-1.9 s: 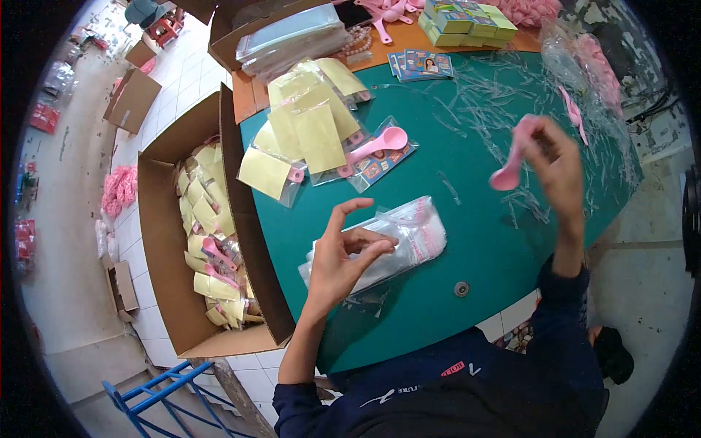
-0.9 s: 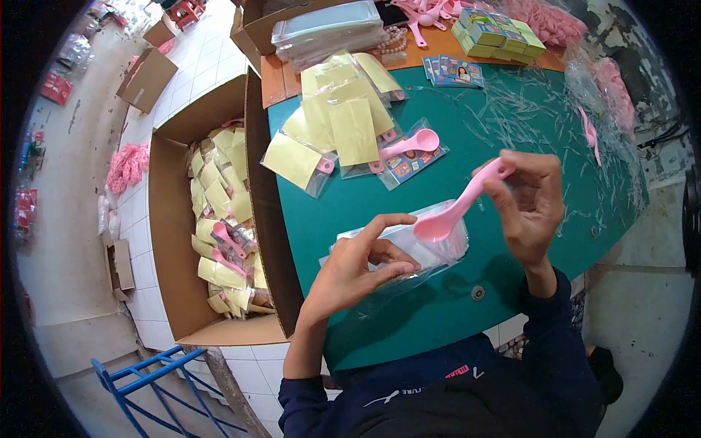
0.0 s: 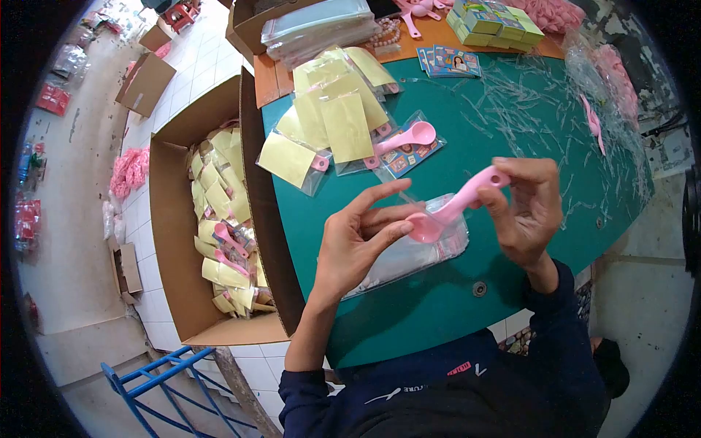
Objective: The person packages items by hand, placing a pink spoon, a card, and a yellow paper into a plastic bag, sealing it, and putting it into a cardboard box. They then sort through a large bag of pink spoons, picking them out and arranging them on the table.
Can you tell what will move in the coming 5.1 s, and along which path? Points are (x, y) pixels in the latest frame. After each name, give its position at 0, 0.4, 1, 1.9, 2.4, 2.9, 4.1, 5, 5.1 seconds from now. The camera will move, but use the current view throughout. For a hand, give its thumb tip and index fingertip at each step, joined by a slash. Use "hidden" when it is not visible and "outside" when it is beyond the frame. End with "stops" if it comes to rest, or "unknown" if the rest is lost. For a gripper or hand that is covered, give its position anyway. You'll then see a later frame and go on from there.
pink plastic spoon: (456, 205) (442, 201) (373, 245) (418, 271) (411, 289) (412, 283) (398, 288) (408, 274) (412, 269)
clear plastic bag: (407, 230) (420, 230) (366, 225) (426, 254) (427, 269) (414, 265) (405, 276) (386, 263) (392, 257)
picture card with yellow back: (456, 61) (456, 61) (452, 59) (464, 244) (446, 255) (421, 251) (400, 265) (379, 236) (385, 231)
left hand: (413, 223)/(403, 182) (391, 213)/(409, 202) (331, 204)/(364, 205) (420, 237)/(426, 232) (424, 248)/(435, 223) (428, 260)/(415, 192) (397, 265)/(396, 255) (385, 279)/(388, 250) (387, 289)/(380, 252)
right hand: (472, 193)/(492, 161) (461, 183)/(475, 152) (459, 55)/(455, 39) (468, 238)/(451, 218) (475, 250)/(468, 233) (427, 262)/(433, 242) (431, 266)/(424, 257) (409, 258)/(401, 210) (408, 252)/(400, 208)

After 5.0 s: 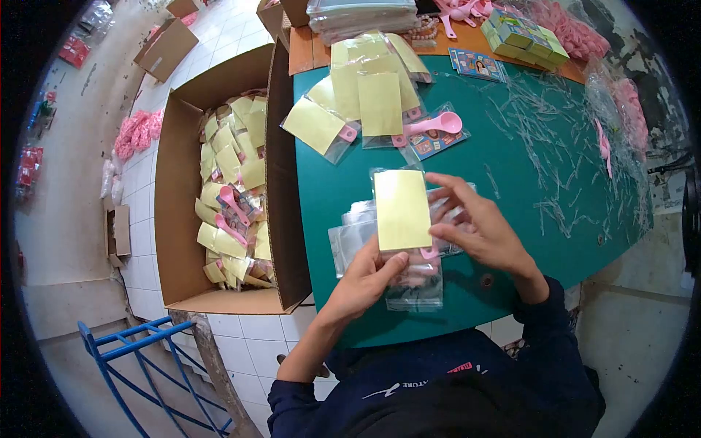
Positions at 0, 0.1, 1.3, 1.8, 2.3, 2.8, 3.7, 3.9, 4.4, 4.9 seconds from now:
pink plastic spoon: (427, 250) (431, 246) (422, 252) (425, 257) (419, 266) (427, 269) (429, 233) hidden hidden hidden
clear plastic bag: (406, 235) (412, 232) (399, 244) (401, 248) (399, 259) (399, 244) (391, 197) (356, 101) (350, 109) (350, 109)
picture card with yellow back: (402, 209) (407, 206) (392, 220) (397, 224) (393, 233) (397, 239) (391, 191) (357, 93) (350, 105) (350, 105)
pink plastic spoon: (605, 146) (605, 146) (605, 146) (605, 146) (605, 146) (605, 146) (605, 146) (605, 146) (603, 136) (613, 129)
left hand: (403, 252)/(407, 225) (403, 264)/(398, 227) (393, 275)/(391, 234) (386, 285)/(402, 270) (385, 299)/(394, 283) (396, 293)/(392, 286) (390, 240)/(379, 200) (368, 189)/(358, 141) (387, 228)/(386, 203) (369, 233)/(366, 209)
right hand: (433, 230)/(429, 184) (431, 226)/(427, 183) (528, 290)/(523, 278) (435, 286)/(435, 268) (434, 284)/(433, 275) (436, 279)/(437, 272) (444, 224)/(441, 195) (530, 122)/(527, 112) (600, 142)/(606, 146) (611, 133)/(611, 134)

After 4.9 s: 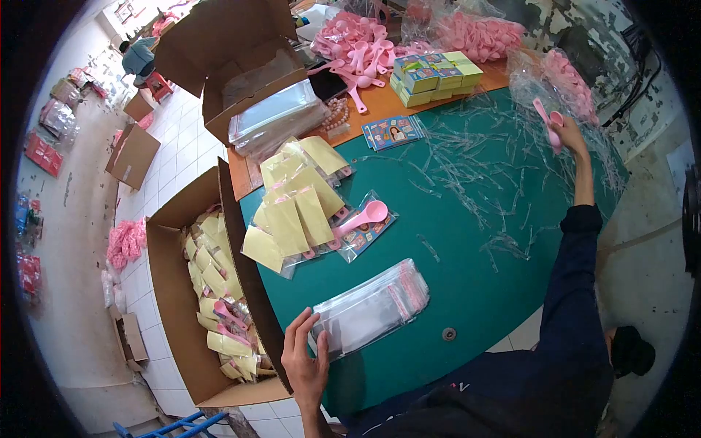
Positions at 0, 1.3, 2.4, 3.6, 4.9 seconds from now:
pink plastic spoon: (548, 123) (407, 239) stops
pink plastic spoon: hidden (539, 151) (395, 254) (324, 339) (340, 328)
clear plastic bag: (369, 307) (374, 301) (361, 309) (329, 315) (349, 299)
picture card with yellow back: (392, 131) (392, 131) (392, 131) (392, 131) (367, 247)
left hand: (323, 334)/(315, 318) (373, 290)/(368, 275) (351, 296)/(343, 278) (272, 350)/(318, 327) (318, 291)/(343, 291)
right hand: (549, 125)/(550, 125) (550, 140)/(547, 130) (414, 231)/(423, 214) (513, 95)/(515, 91) (401, 211)/(392, 203)

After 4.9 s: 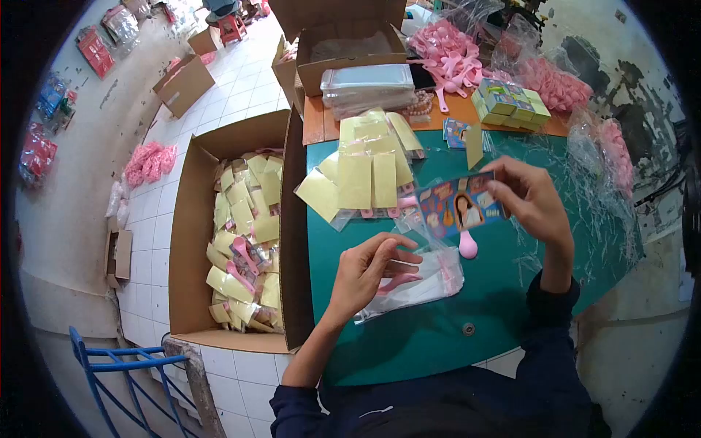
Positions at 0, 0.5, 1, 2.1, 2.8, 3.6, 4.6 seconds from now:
pink plastic spoon: (396, 281) (411, 285) (417, 299) hidden (404, 297) stops
clear plastic bag: (401, 263) (411, 276) (426, 284) (394, 284) (391, 286) (392, 285) (393, 291)
picture card with yellow back: (460, 205) (456, 256) (430, 278) (394, 263) (391, 266) (391, 265) (386, 270)
left hand: (391, 237)/(410, 247) (416, 255)/(417, 263) (422, 288)/(403, 226) (378, 328)/(364, 298) (380, 321)/(361, 286) (381, 324)/(361, 288) (376, 323)/(386, 322)
right hand: (491, 186)/(483, 179) (481, 242)/(476, 228) (445, 273)/(448, 265) (394, 336)/(396, 323) (407, 352)/(405, 342) (392, 345)/(389, 332) (434, 332)/(428, 303)

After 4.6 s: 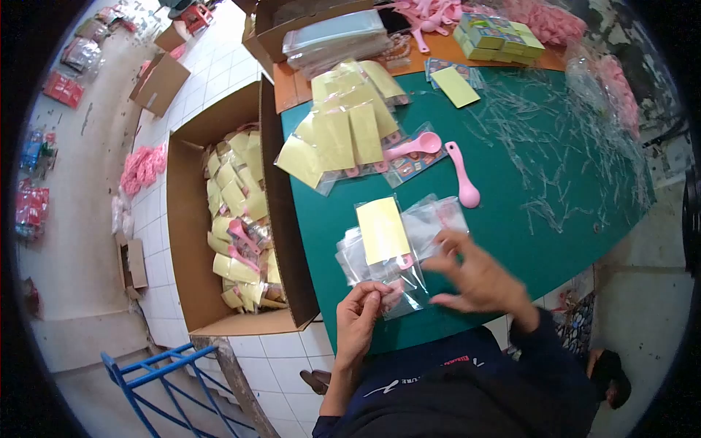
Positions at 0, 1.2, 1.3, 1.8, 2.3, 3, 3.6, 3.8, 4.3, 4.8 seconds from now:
pink plastic spoon: (462, 175) (462, 175) (462, 175) (462, 176) (485, 197) (461, 189) (434, 212) (398, 236) (386, 236) (393, 238)
pink plastic spoon: (404, 260) (412, 269) (412, 270) (273, 234) hidden hidden hidden hidden hidden hidden
clear plastic bag: (390, 254) (389, 242) (390, 244) (246, 222) hidden hidden hidden hidden hidden hidden
picture card with yellow back: (382, 230) (388, 239) (388, 240) (240, 219) hidden hidden hidden hidden hidden hidden
clear plastic bag: hidden hidden hidden (401, 241) (411, 235) (406, 250) (413, 238) (405, 223) (390, 219) (395, 222)
picture card with yellow back: (456, 87) (456, 87) (456, 87) (456, 87) (456, 87) (456, 87) (456, 87) (456, 87) (462, 78) (436, 173)
left hand: (376, 291)/(387, 288) (382, 279)/(373, 273) (385, 285)/(378, 275) (255, 272)/(229, 254) (419, 223)/(413, 207) (404, 229)/(395, 212) (412, 214)/(419, 205) (383, 192)/(403, 201) (356, 193)/(380, 195) (372, 189)/(395, 191)
right hand: (439, 296)/(428, 266) (419, 266)/(420, 255) (418, 266)/(414, 248) (452, 162)/(453, 141) (498, 173)/(499, 157) (493, 170)/(499, 156) (451, 196)/(454, 170) (449, 139)/(443, 112) (475, 84)/(479, 75) (472, 158)/(447, 135)

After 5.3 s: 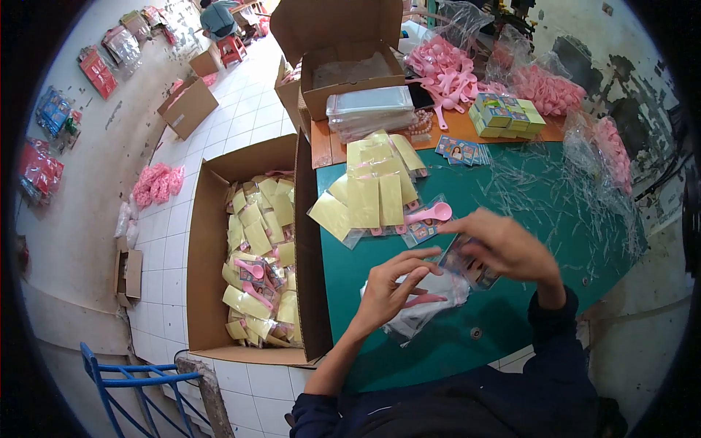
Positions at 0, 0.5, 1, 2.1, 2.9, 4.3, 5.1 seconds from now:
pink plastic spoon: (422, 299) (408, 289) (412, 284) (421, 311) (414, 305) (417, 303) (425, 313)
clear plastic bag: (422, 287) (415, 278) (417, 275) (432, 299) (403, 296) stops
picture card with yellow back: (471, 261) (464, 237) (459, 255) (431, 296) (398, 279) (399, 278) (404, 289)
left hand: (425, 266)/(436, 269) (398, 250)/(414, 255) (409, 251)/(422, 253) (389, 319)/(381, 282) (386, 339)/(370, 310) (395, 325)/(408, 318) (406, 329)/(401, 324)
right hand: (468, 246)/(449, 227) (486, 230)/(481, 217) (486, 242)/(473, 231) (451, 296)/(458, 298) (404, 350)/(403, 338) (574, 223)/(580, 208) (437, 316)/(437, 313)

